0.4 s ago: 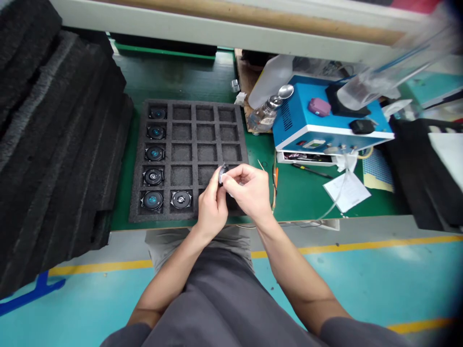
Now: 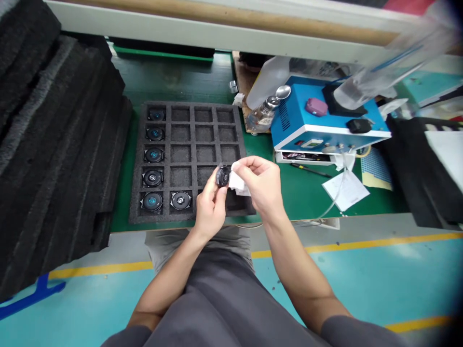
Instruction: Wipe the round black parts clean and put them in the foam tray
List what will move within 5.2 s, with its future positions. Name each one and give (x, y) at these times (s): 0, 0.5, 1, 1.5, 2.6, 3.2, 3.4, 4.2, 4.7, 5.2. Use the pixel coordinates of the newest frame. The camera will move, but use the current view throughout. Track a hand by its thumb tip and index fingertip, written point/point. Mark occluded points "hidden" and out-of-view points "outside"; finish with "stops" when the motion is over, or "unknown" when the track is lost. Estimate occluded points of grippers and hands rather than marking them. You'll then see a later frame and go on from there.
round black watch part: (223, 176) (221, 174) (223, 177) (223, 178) (220, 180) (220, 195) (222, 196) (226, 198) (219, 195) (217, 194)
crumpled white wipe: (238, 182) (223, 180) (237, 182) (228, 181) (241, 185) hidden hidden hidden (231, 204) (228, 202)
left hand: (226, 188)/(219, 166) (224, 188)/(218, 167) (225, 190)/(220, 168) (226, 189)/(222, 169) (224, 185)/(220, 174) (233, 199)/(224, 186) (240, 201)/(227, 186) (233, 202)/(226, 189) (224, 200)/(223, 188) (222, 199)/(222, 189)
right hand: (231, 165)/(235, 167) (221, 182)/(223, 182) (230, 169)/(232, 171) (232, 174)/(225, 179) (250, 176)/(246, 180) unknown

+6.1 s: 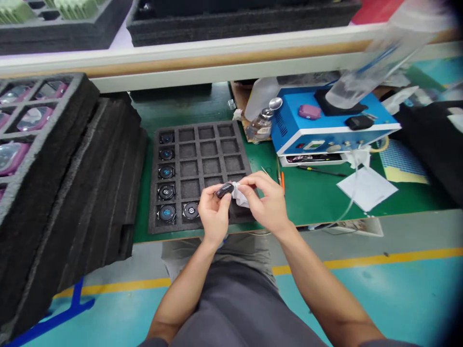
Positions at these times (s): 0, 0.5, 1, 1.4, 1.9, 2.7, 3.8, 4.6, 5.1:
round black watch part: (225, 190) (222, 190) (225, 189) (230, 190) (237, 195) (237, 193) (234, 194) stops
crumpled white wipe: (240, 195) (236, 195) (237, 194) (245, 192) (245, 191) (245, 189) stops
left hand: (232, 193)/(222, 189) (227, 192)/(217, 187) (229, 191)/(218, 186) (235, 193)/(228, 183) (243, 198)/(236, 196) (243, 198)/(232, 198) (242, 198)/(232, 198) (242, 198)/(232, 198) (240, 197)/(234, 192)

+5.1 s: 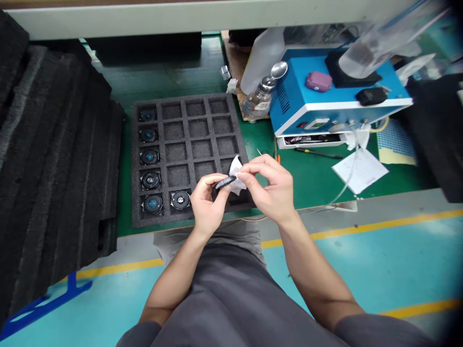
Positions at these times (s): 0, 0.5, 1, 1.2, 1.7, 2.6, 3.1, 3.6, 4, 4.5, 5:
round black watch part: (225, 182) (228, 181) (228, 182) (226, 181) (221, 178) (226, 175) (225, 174) (221, 170) (220, 166) (218, 167) (216, 167)
thin toothpick: (259, 152) (259, 152) (259, 152) (259, 152) (259, 152) (259, 152) (259, 152) (259, 152) (259, 152) (262, 153) (282, 145)
left hand: (233, 185)/(226, 180) (235, 188)/(223, 187) (234, 187)/(223, 187) (234, 186)/(219, 186) (226, 183)/(216, 173) (235, 189)/(222, 166) (232, 189)/(222, 166) (231, 179)/(218, 162) (232, 174)/(216, 159) (227, 174)/(213, 159) (232, 176)/(211, 159)
right hand: (240, 174)/(236, 177) (244, 171)/(241, 174) (238, 177)/(235, 180) (239, 174)/(236, 178) (244, 172)/(242, 177) (245, 169)/(243, 173) (236, 172)/(235, 177) (242, 170)/(238, 168) (272, 151)/(270, 152) (267, 151)/(267, 155) (287, 154)/(284, 143)

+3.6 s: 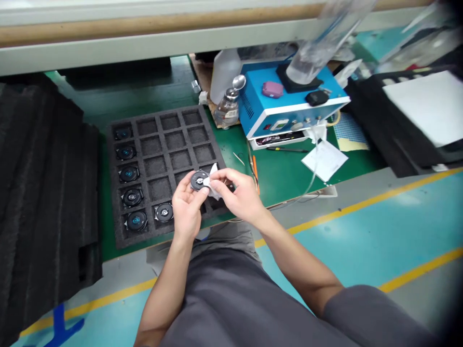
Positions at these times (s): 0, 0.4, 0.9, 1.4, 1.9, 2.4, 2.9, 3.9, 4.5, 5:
round black watch part: (200, 180) (198, 177) (196, 178) (194, 178) (196, 179) (198, 183) (196, 184) (203, 188) stops
thin toothpick: (239, 158) (239, 158) (239, 158) (253, 150) hidden hidden hidden hidden hidden hidden
left hand: (209, 188)/(196, 173) (209, 183)/(194, 170) (204, 183)/(191, 171) (209, 185)/(190, 170) (212, 187)/(191, 170) (203, 185)/(192, 174) (200, 186)/(192, 179) (212, 190)/(205, 179) stops
right hand: (217, 177)/(214, 176) (247, 155)/(246, 156) (243, 156)/(244, 159) (258, 157)/(256, 148) (224, 195)/(213, 175) (228, 183)/(223, 181) (223, 184)/(217, 186) stops

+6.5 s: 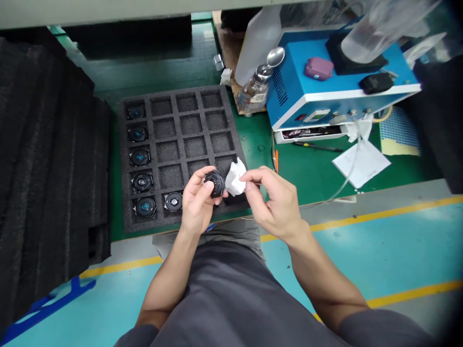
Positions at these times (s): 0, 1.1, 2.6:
left hand: (215, 182)/(214, 170) (223, 186)/(211, 173) (226, 185)/(212, 170)
right hand: (249, 184)/(241, 185) (232, 186)/(228, 194) (233, 179)/(231, 187)

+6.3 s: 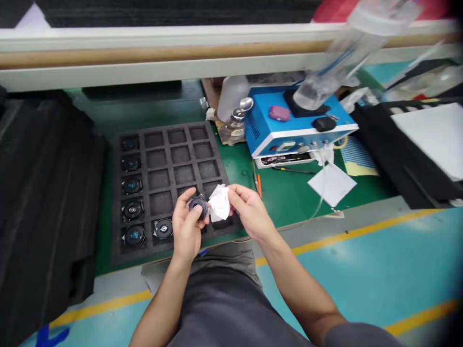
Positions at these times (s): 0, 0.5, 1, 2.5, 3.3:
right hand: (226, 189)/(226, 201) (214, 204)/(215, 210) (213, 206)/(215, 213) (209, 204)/(212, 212) (222, 208)/(224, 215)

